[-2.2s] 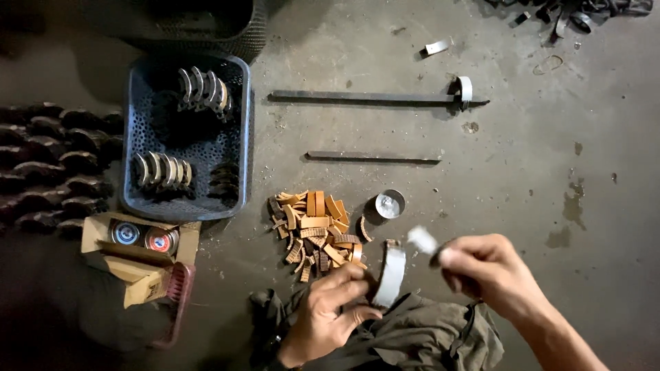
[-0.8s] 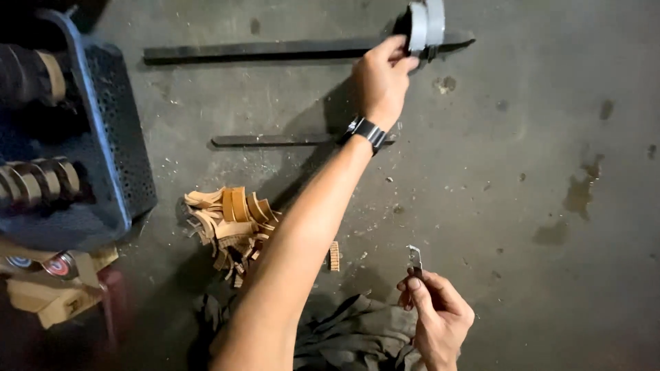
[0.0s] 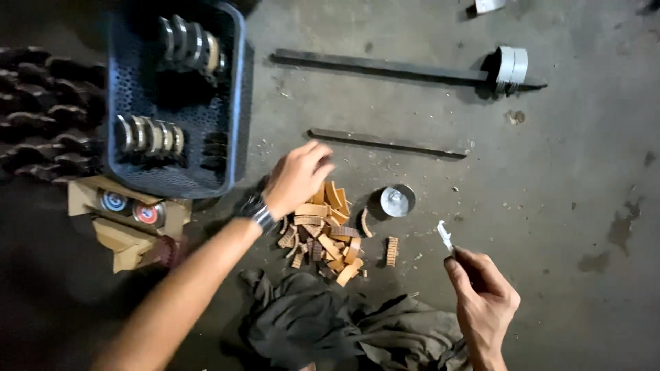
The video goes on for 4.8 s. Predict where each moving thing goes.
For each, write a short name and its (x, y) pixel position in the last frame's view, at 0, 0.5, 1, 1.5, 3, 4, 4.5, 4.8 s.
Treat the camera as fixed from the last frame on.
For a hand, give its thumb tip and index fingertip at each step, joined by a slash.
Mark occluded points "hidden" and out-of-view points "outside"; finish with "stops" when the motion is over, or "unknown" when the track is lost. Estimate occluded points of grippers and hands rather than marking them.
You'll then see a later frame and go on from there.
metal glue spatula: (447, 240) (386, 243) (366, 245) (363, 246) (378, 211) (361, 244) (370, 245) (385, 227)
curved tan brake lining: hidden hidden (341, 232) (343, 241) (357, 249) (349, 236) (351, 244) (352, 244)
left hand: (334, 166)/(330, 155) (299, 213)/(302, 202) (332, 260)/(318, 236) (335, 273)/(324, 257) (346, 271)/(335, 233) (335, 267)/(325, 249) (345, 273)/(323, 261) (344, 274)/(323, 263)
right hand: (452, 262)/(456, 251) (397, 265)/(404, 251) (383, 265)/(372, 275) (383, 263)/(379, 273) (381, 243)/(380, 230) (379, 261)/(376, 271) (383, 264)/(385, 258) (407, 247)/(401, 246)

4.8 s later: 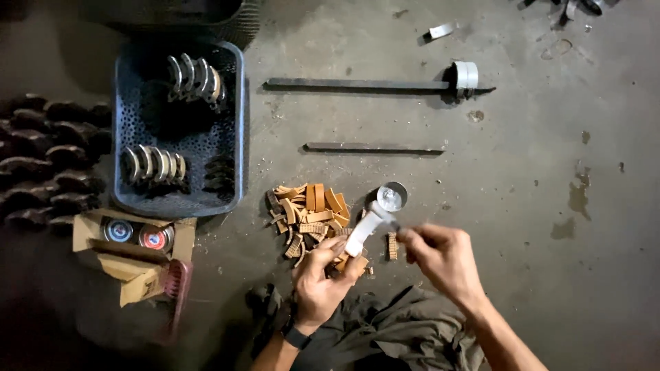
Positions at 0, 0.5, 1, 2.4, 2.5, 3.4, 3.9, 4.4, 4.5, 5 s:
metal glue spatula: (387, 217) (384, 240) (384, 280) (394, 210) (400, 211) (405, 218) stops
curved tan brake lining: (363, 232) (369, 115) (409, 37) stops
left hand: (359, 259)/(341, 249) (360, 127)/(353, 114) (401, 44)/(393, 32) (355, 219)/(352, 198) (322, 212)/(322, 200) (331, 222)/(329, 207) (321, 255)/(317, 246) (341, 246)/(346, 230) (340, 246)/(343, 229) (362, 264)/(360, 261)
right hand: (409, 231)/(403, 232) (400, 256)/(396, 269) (396, 292)/(396, 289) (409, 220)/(408, 226) (411, 221)/(412, 221) (412, 228)/(420, 214) stops

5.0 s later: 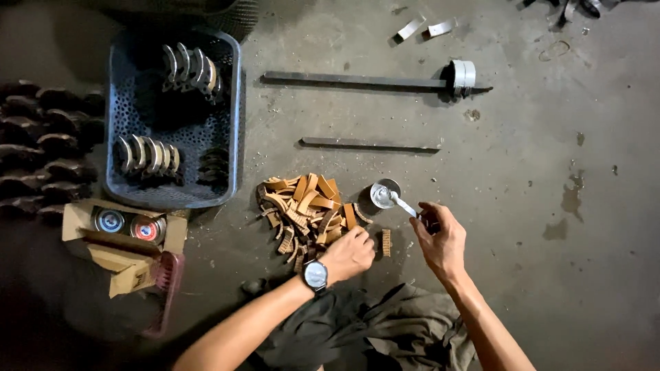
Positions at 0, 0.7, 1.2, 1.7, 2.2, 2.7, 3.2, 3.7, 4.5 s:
metal glue spatula: (405, 207) (403, 202) (373, 223) (378, 220) (435, 194) (393, 194) (367, 227) (368, 232) (412, 210)
curved tan brake lining: hidden (334, 204) (357, 217) (362, 220) (364, 232) (377, 230) (362, 218) (359, 219) (373, 98)
left hand: (363, 256)/(361, 253) (328, 229)/(317, 213) (357, 243)/(337, 233) (361, 247)/(342, 239) (349, 240)/(349, 221) (370, 257)/(357, 231) (357, 244)/(340, 234) (357, 247)/(342, 237) (364, 112)/(358, 99)
right hand: (415, 220)/(423, 205) (416, 224)/(405, 225) (392, 236)/(386, 243) (392, 233)/(393, 231) (438, 217)/(433, 211) (399, 219)/(395, 212) (388, 240)/(380, 250) (392, 247)/(388, 242) (422, 229)/(416, 226)

